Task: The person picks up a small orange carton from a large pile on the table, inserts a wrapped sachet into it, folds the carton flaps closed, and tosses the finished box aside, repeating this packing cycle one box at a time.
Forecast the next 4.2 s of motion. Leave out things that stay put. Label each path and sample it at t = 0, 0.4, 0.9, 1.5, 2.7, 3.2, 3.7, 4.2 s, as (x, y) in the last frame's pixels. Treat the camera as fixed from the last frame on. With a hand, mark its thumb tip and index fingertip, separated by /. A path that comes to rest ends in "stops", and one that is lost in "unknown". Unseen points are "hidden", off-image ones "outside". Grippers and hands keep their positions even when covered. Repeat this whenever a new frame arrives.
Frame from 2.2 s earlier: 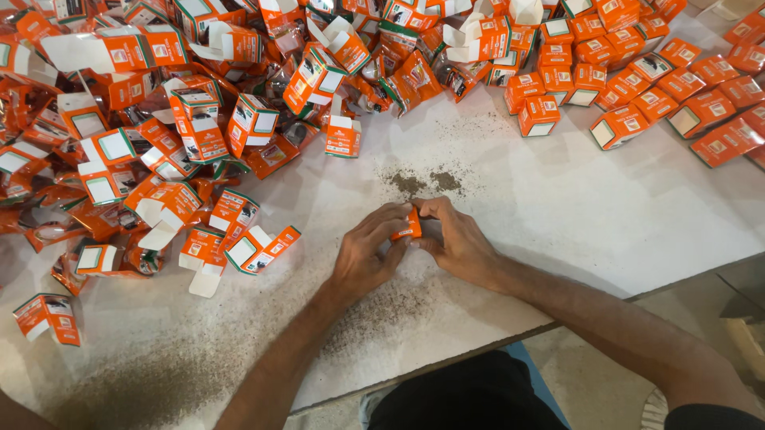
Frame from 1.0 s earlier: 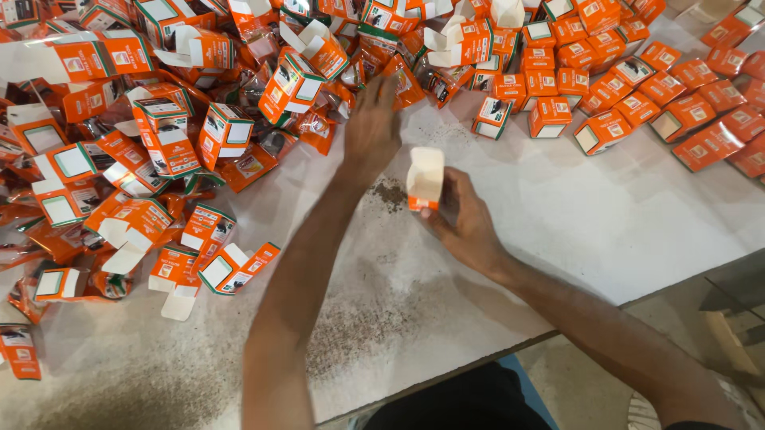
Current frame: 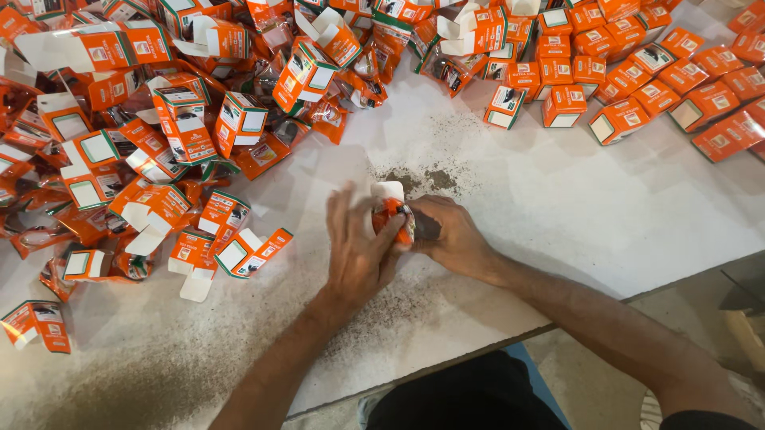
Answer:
small orange carton: (394, 222) (391, 219) (389, 221) (395, 227) (411, 201) (508, 134) stops
small orange carton: (241, 253) (241, 253) (241, 253) (241, 253) (241, 253) (403, 210) (409, 208) (399, 213)
orange wrapped sachet: (327, 118) (327, 118) (327, 118) (327, 118) (327, 118) (327, 118) (342, 129) (371, 233)
left hand: (405, 239)/(401, 217) (388, 216)/(373, 198) (372, 218)/(385, 212) (400, 246)/(394, 225) (355, 252)/(340, 214) (405, 249)/(399, 209) (347, 168)/(355, 127) (365, 232)/(352, 220)
right hand: (403, 250)/(401, 210) (403, 245)/(409, 193) (409, 242)/(394, 209) (407, 240)/(419, 210) (420, 214)/(420, 175) (408, 223)/(395, 196) (405, 232)/(409, 187) (408, 240)/(409, 204)

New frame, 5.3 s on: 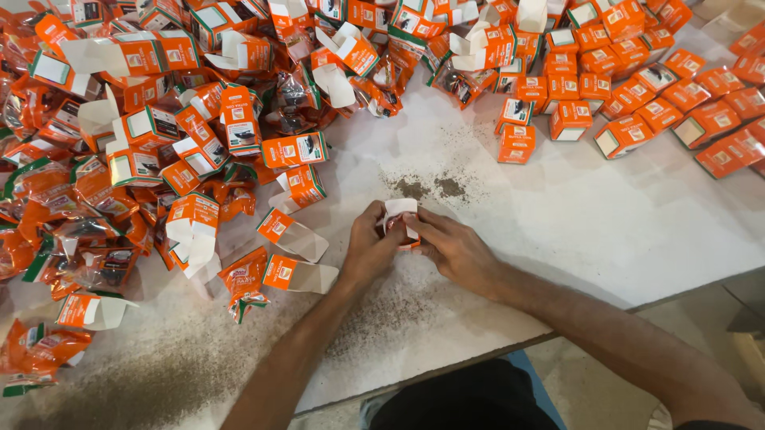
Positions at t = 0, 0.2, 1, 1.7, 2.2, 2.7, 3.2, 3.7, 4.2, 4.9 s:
small orange carton: (402, 225) (402, 225) (410, 226) (494, 152) stops
small orange carton: (294, 275) (294, 275) (294, 275) (308, 263) (396, 247) (392, 246) (387, 237) (388, 244) (386, 240) (394, 250)
orange wrapped sachet: (245, 281) (245, 281) (245, 281) (245, 281) (245, 270) (370, 278) (387, 246) (383, 248) (377, 244) hidden
left hand: (399, 222)/(401, 217) (382, 223)/(395, 220) (410, 247)/(406, 233) (299, 294)/(285, 256) (272, 275)/(225, 265) (385, 283)/(377, 291) (400, 272)/(392, 244) (382, 245)/(362, 222) (381, 248)/(379, 238) (394, 271)/(390, 244)
right hand: (422, 250)/(408, 215) (422, 251)/(405, 220) (418, 247)/(416, 223) (408, 249)/(406, 217) (412, 274)/(410, 234) (423, 268)/(406, 229) (418, 269)/(404, 227) (408, 269)/(401, 226) (413, 267)/(393, 235) (411, 263)/(415, 225)

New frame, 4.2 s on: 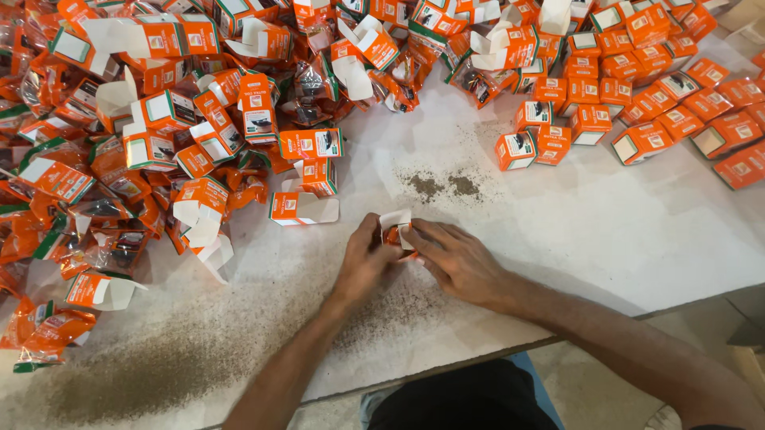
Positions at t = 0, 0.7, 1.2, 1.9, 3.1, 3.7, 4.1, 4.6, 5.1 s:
small orange carton: (398, 235) (405, 246) (408, 244) (494, 122) stops
small orange carton: (301, 208) (301, 208) (301, 208) (376, 234) (406, 222) (405, 235) (406, 234) (414, 242) (417, 242)
left hand: (391, 244)/(389, 234) (403, 267)/(401, 240) (407, 268)/(396, 260) (368, 264)/(365, 236) (411, 265)/(407, 236) (405, 238)/(395, 223) (392, 240)/(402, 232) (398, 242)/(405, 221) (408, 258)/(401, 250)
right hand: (422, 265)/(404, 231) (419, 261)/(427, 222) (415, 264)/(420, 220) (407, 291)/(400, 228) (417, 268)/(417, 228) (413, 268)/(412, 224) (418, 264)/(409, 230) (414, 264)/(419, 238) (414, 262)/(426, 235)

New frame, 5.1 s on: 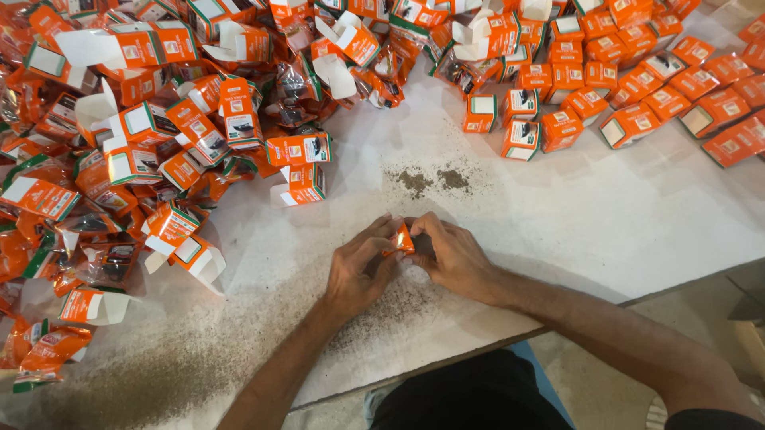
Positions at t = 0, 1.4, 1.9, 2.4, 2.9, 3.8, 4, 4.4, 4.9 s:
small orange carton: (561, 129) (656, 122) hidden hidden hidden hidden hidden hidden hidden
small orange carton: (479, 112) (590, 67) hidden hidden hidden hidden hidden hidden hidden
small orange carton: (489, 38) (489, 38) (473, 45) (481, 120) (409, 188) (413, 220) (396, 211) stops
orange wrapped sachet: (467, 72) (467, 72) (467, 72) (428, 94) (352, 195) (405, 217) (396, 212) (387, 207) hidden
left hand: (400, 255)/(393, 247) (380, 251)/(368, 223) (392, 245)/(387, 218) (460, 91)/(449, 71) (365, 209)/(347, 186) (397, 217)/(393, 203) (400, 217)/(379, 192) (399, 217)/(392, 201) (391, 204)/(390, 189)
right hand: (408, 259)/(417, 230) (559, 100)/(588, 44) (488, 91)/(473, 51) (483, 145)/(509, 83) (410, 213)/(421, 159) (405, 248)/(405, 200) (405, 243)/(399, 199) (405, 233)/(400, 199) (411, 232)/(400, 203)

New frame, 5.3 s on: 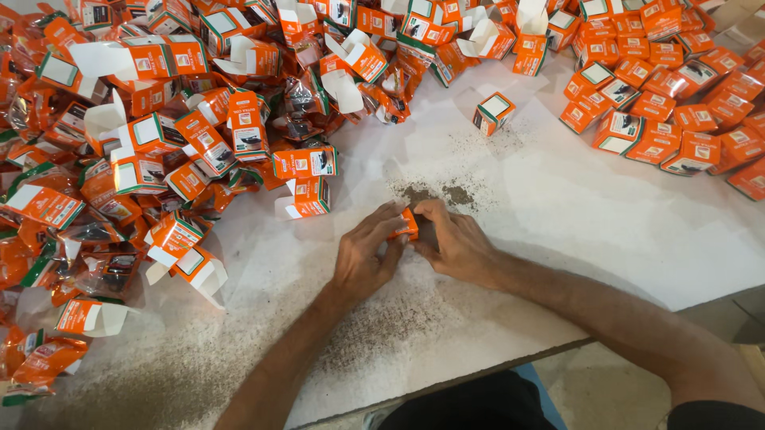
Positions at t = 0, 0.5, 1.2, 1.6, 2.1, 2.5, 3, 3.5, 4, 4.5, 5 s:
small orange carton: (405, 223) (404, 225) (537, 100) stops
small orange carton: (305, 162) (305, 162) (332, 158) (449, 161) (425, 184) (413, 211) (400, 203) (399, 214) (396, 219) (401, 224) (406, 223)
orange wrapped sachet: (384, 104) (384, 104) (384, 104) (388, 103) (392, 193) (402, 216) (411, 217) (402, 220) (397, 225) hidden hidden
left hand: (401, 237)/(402, 220) (394, 252)/(402, 231) (333, 173)/(327, 139) (407, 126)/(389, 86) (380, 200)/(384, 168) (400, 233)/(397, 209) (404, 216)/(402, 212) (397, 209)/(393, 205) (391, 215)/(394, 213) (401, 235)/(399, 218) (405, 242)/(402, 223)
right hand: (415, 247)/(422, 209) (405, 251)/(398, 201) (433, 189)/(433, 146) (444, 184)/(457, 145) (425, 211)/(432, 168) (411, 242)/(410, 208) (407, 244)/(408, 201) (412, 243)/(410, 204) (419, 244)/(408, 219) (409, 240)/(416, 213) (407, 242)/(414, 212)

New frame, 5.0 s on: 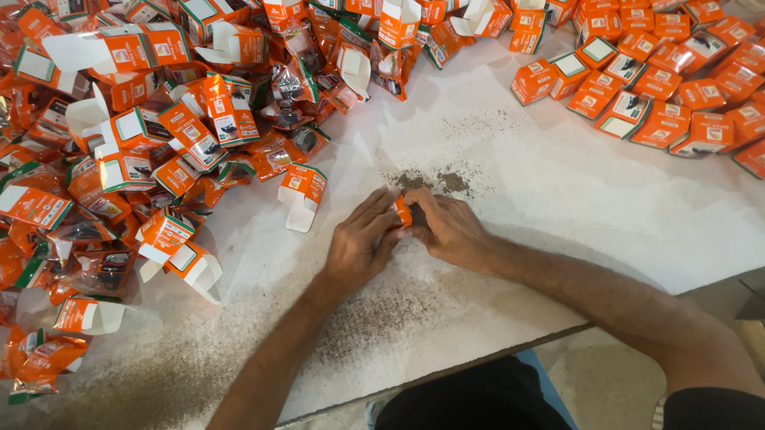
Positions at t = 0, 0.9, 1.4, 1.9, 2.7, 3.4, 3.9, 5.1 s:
small orange carton: (402, 211) (507, 91) stops
small orange carton: (301, 192) (402, 198) (416, 202) (399, 190) (397, 197) (407, 212) (407, 210) (496, 119)
small orange carton: (231, 110) (231, 110) (231, 110) (231, 110) (231, 110) (231, 110) (231, 110) (405, 185)
orange wrapped sachet: (307, 140) (307, 140) (325, 170) (402, 208) (397, 204) hidden hidden hidden
orange wrapped sachet: (274, 155) (274, 155) (278, 175) (281, 195) (281, 195) (281, 195) (281, 195) (290, 183)
left hand: (401, 231)/(397, 212) (360, 197)/(370, 162) (323, 180)/(330, 161) (395, 222)/(402, 202) (396, 196)/(394, 185) (395, 212)/(402, 193) (407, 229)/(403, 218) (308, 194)/(281, 162)
right hand: (403, 231)/(410, 200) (402, 216)/(405, 167) (426, 222)/(414, 179) (411, 232)/(411, 192) (409, 232)/(410, 187) (406, 229)/(417, 199) (409, 229)/(423, 194) (410, 212)/(410, 165)

